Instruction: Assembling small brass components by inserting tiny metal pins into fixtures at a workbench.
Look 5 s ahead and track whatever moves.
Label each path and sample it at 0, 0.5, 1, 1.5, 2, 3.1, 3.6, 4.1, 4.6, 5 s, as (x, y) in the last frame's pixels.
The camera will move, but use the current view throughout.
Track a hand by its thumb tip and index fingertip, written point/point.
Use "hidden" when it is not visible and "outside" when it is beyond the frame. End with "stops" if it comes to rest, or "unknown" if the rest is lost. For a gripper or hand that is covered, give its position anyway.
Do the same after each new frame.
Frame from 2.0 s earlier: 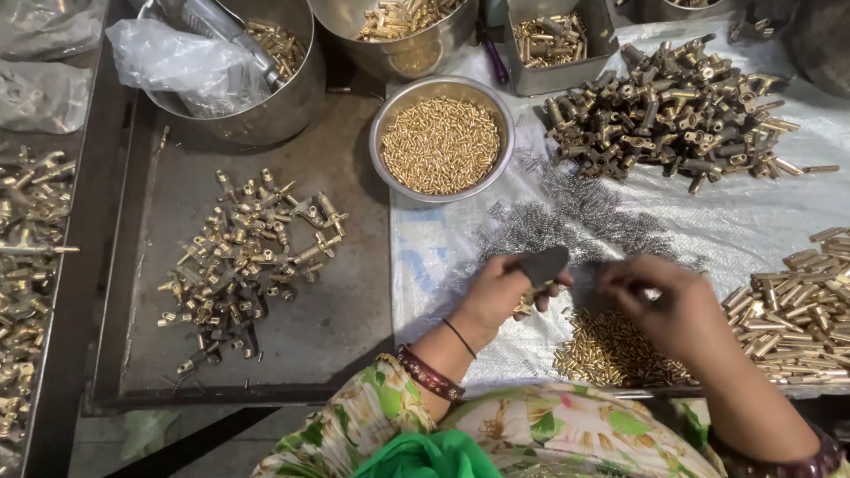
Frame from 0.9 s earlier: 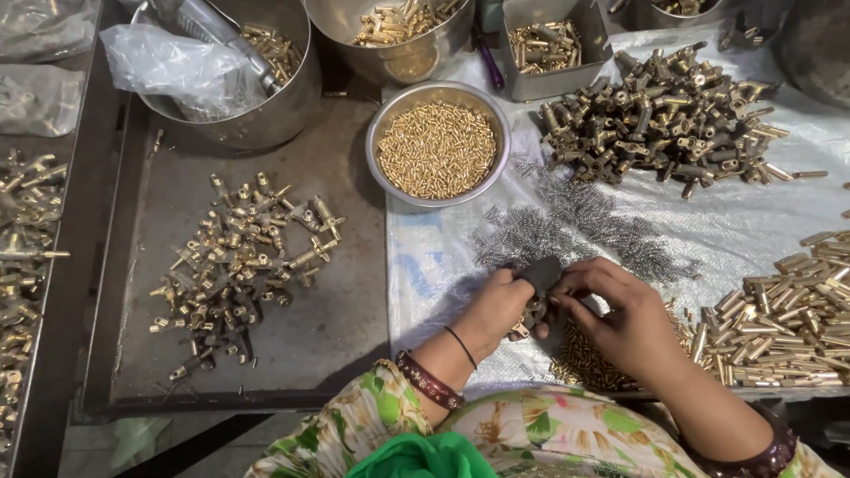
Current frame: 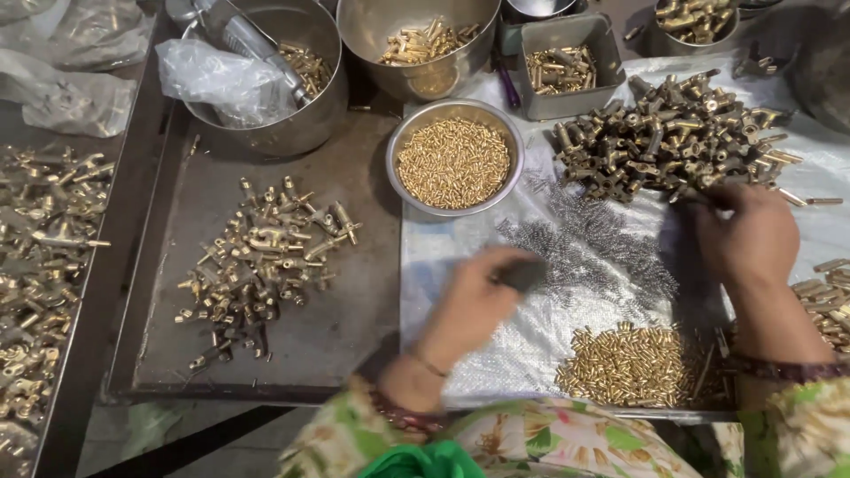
brass valve fitting: hidden (509, 260) (529, 264) (569, 315) (558, 297) hidden hidden hidden hidden hidden
left hand: (513, 288)/(535, 258) (528, 275)/(535, 245) (546, 276)/(555, 251) (568, 337)/(587, 314) (562, 323)/(586, 310) (564, 304)/(580, 319) (562, 288)/(574, 308) (556, 277)/(569, 309) (555, 279)/(569, 306) (552, 287)/(568, 298)
right hand: (696, 206)/(710, 194) (548, 369)/(545, 352) (541, 372)/(542, 350) (596, 318)/(599, 305) (703, 221)/(705, 212) (614, 317)/(612, 288) (603, 348)/(590, 319) (583, 318)/(583, 303) stops

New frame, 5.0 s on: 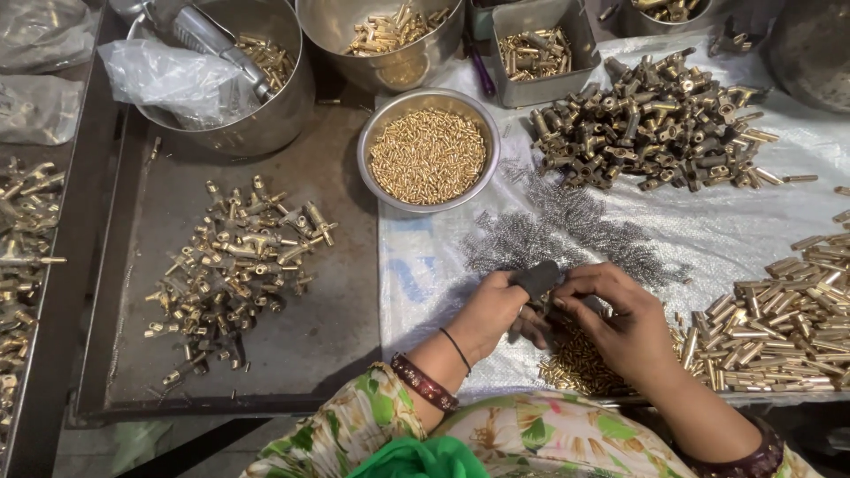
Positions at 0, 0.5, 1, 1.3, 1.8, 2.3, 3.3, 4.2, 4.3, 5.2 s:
brass valve fitting: hidden hidden (590, 248) (527, 269) (552, 302) (547, 302) (560, 304) hidden hidden hidden
brass valve fitting: hidden hidden hidden hidden hidden hidden hidden (576, 304) (558, 325) (534, 298)
left hand: (535, 280)/(552, 289) (538, 293)/(535, 312) (545, 286)/(570, 273) (540, 283)/(551, 259) (553, 319)/(555, 296) (551, 320)/(559, 292) (556, 328)/(574, 308) (558, 336)/(575, 325) (569, 324)/(581, 322) (533, 262)/(548, 304)
right hand: (566, 305)/(567, 292) (665, 175)/(674, 164) (626, 258)/(620, 242) (598, 303)/(598, 280) (581, 305)/(576, 283) (585, 307)/(576, 291) (669, 262)/(662, 232) (593, 300)/(581, 286) (585, 311)/(580, 284) (580, 333)/(574, 301)

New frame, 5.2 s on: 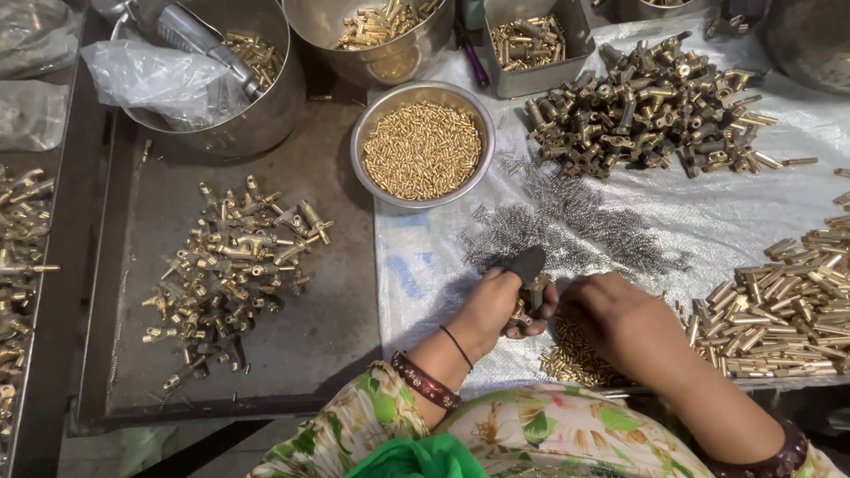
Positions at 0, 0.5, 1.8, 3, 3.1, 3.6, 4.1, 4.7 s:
brass valve fitting: hidden hidden hidden (551, 285) (551, 293) (552, 303) (538, 283) (540, 307)
brass valve fitting: hidden hidden hidden hidden hidden hidden (691, 232) (565, 295)
left hand: (531, 256)/(548, 298) (535, 279)/(555, 292) (560, 299)/(571, 312) (562, 304)/(568, 286) (567, 310)/(569, 291) (558, 324)/(569, 302) (546, 304)/(568, 288) (566, 321)/(557, 309)
right hand: (582, 326)/(574, 294) (563, 306)/(565, 290) (748, 202)/(745, 182) (609, 303)/(610, 284) (596, 313)/(608, 296) (576, 307)/(576, 293) (692, 241)/(694, 231) (589, 290)/(585, 275)

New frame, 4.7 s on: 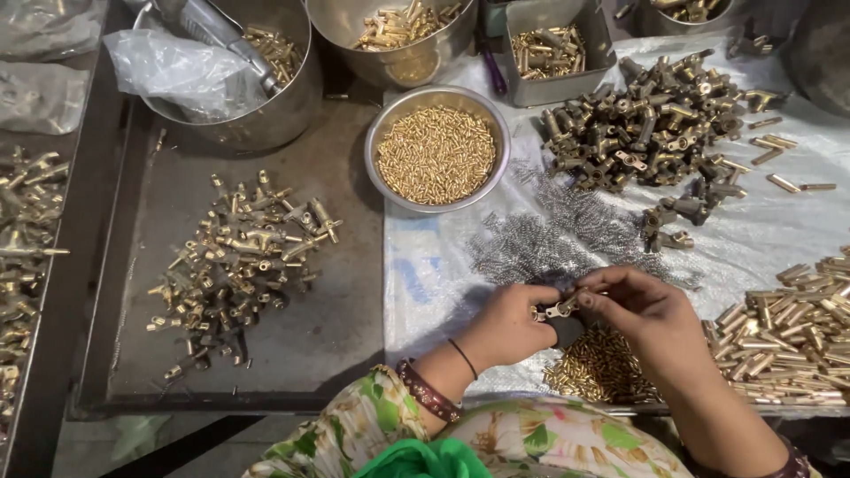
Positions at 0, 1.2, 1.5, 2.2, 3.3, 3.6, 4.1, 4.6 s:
brass valve fitting: (568, 304) (533, 292) (530, 292) (538, 312) hidden hidden hidden hidden
brass valve fitting: (676, 240) (676, 240) (676, 240) (676, 240) (568, 281) (570, 300) (432, 242) (445, 241)
left hand: (568, 330)/(559, 317) (537, 264)/(555, 289) (537, 264)/(554, 290) (544, 272)/(553, 302) (555, 312)/(582, 284) (573, 324)/(581, 299) (436, 258)/(452, 225) (451, 280)/(461, 232)
right hand: (593, 300)/(590, 285) (568, 337)/(556, 317) (571, 324)/(577, 307) (569, 313)/(569, 299) (602, 311)/(607, 289) (601, 309)/(598, 295) (793, 260)/(811, 260) (727, 246)/(732, 225)

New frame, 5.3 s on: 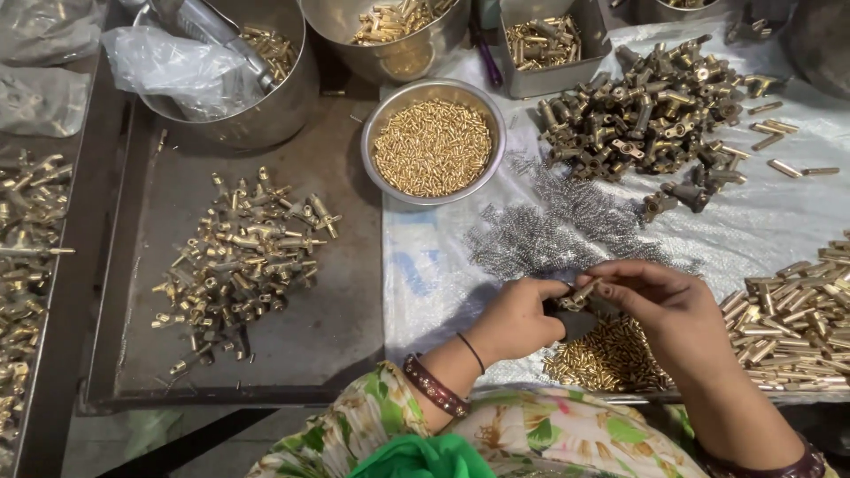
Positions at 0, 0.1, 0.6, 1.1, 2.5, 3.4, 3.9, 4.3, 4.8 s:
brass valve fitting: hidden hidden hidden (654, 205) (654, 205) (654, 205) (626, 236) (532, 264) (537, 273)
left hand: (570, 326)/(571, 309) (567, 327)/(577, 304) (568, 328)/(585, 310) (556, 284)/(575, 292) (539, 252)/(556, 289) (549, 275)/(565, 294) (557, 297)/(566, 260) (547, 286)/(559, 253) (541, 296)/(554, 263)
right hand: (612, 288)/(600, 271) (617, 284)/(604, 267) (603, 298)/(605, 264) (620, 313)/(614, 290) (579, 329)/(567, 299) (581, 300)/(581, 285) (641, 226)/(650, 208) (578, 322)/(565, 291) (600, 285)/(596, 261)

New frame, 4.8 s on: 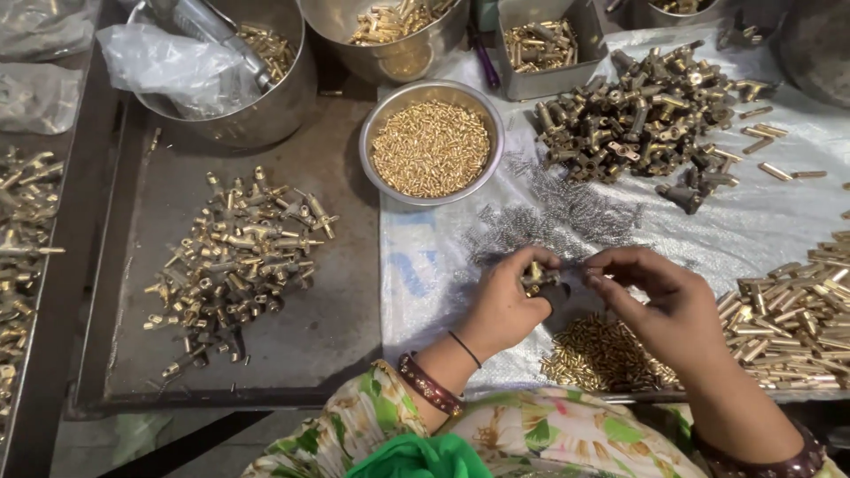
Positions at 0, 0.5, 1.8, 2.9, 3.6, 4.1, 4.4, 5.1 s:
brass valve fitting: (538, 276) (546, 302) hidden hidden hidden hidden hidden hidden
brass valve fitting: hidden hidden (684, 198) (684, 198) (677, 193) (572, 271) (544, 278) (561, 309)
left hand: (542, 299)/(555, 266) (561, 317)/(575, 305) (564, 316)/(576, 306) (546, 276)/(564, 293) (554, 297)/(563, 321) (554, 305)/(570, 273) (560, 299)/(575, 279) (564, 331)/(570, 307)
right hand: (601, 288)/(596, 265) (674, 216)/(673, 202) (587, 305)/(573, 288) (575, 309)/(579, 293) (680, 201)/(689, 187) (617, 277)/(618, 231) (638, 323)/(631, 291) (589, 319)/(589, 302)

